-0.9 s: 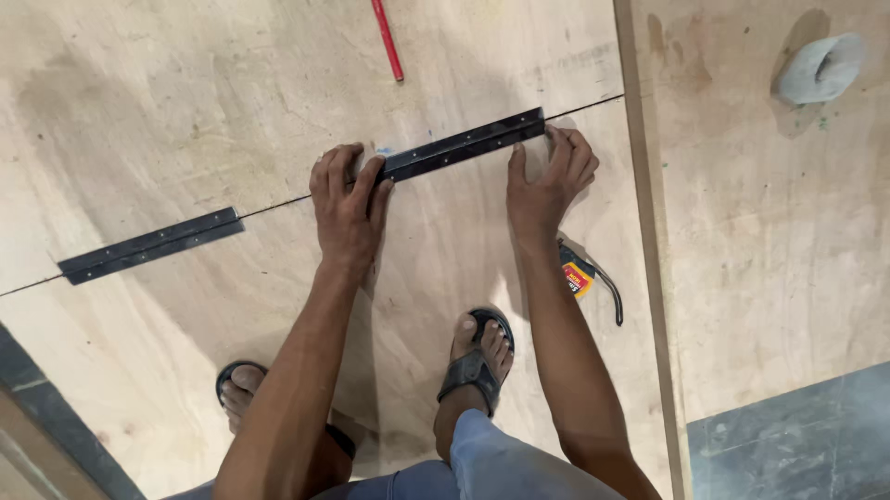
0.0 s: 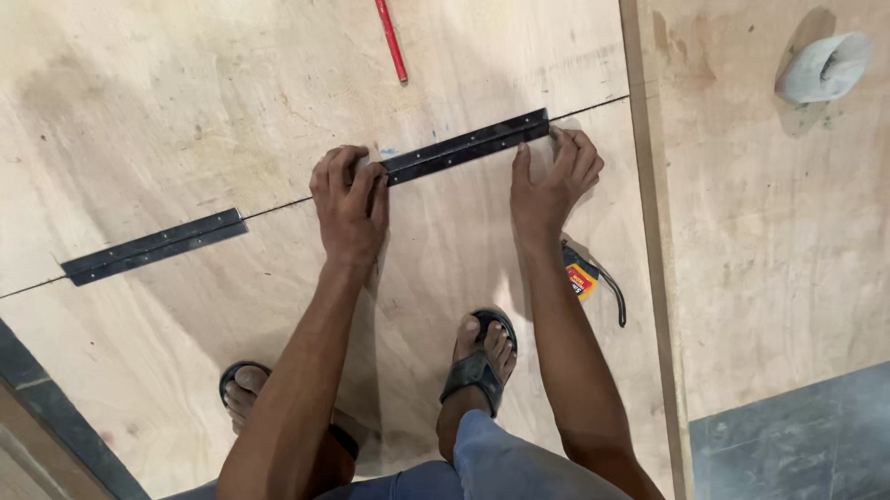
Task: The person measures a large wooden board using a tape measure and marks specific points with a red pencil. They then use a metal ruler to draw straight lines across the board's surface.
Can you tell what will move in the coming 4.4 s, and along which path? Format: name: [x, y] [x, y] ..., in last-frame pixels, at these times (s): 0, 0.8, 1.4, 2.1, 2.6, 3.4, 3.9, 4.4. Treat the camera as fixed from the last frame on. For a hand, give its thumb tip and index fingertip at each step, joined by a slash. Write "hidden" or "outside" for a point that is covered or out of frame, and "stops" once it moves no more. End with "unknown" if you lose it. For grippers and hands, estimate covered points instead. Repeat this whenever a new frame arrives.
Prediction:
black metal hinge strip: hidden hidden outside outside outside outside outside [662, 403]
black metal hinge strip: hidden hidden hidden hidden outside outside outside [549, 345]
left hand: [384, 178]/[378, 168] [384, 178]/[377, 166] [432, 197]/[451, 174] [303, 117]/[320, 95] outside outside outside [132, 359]/[161, 321]
right hand: [520, 150]/[552, 129] [522, 149]/[553, 129] [480, 200]/[495, 159] [415, 131]/[423, 92] outside outside outside [538, 380]/[545, 367]

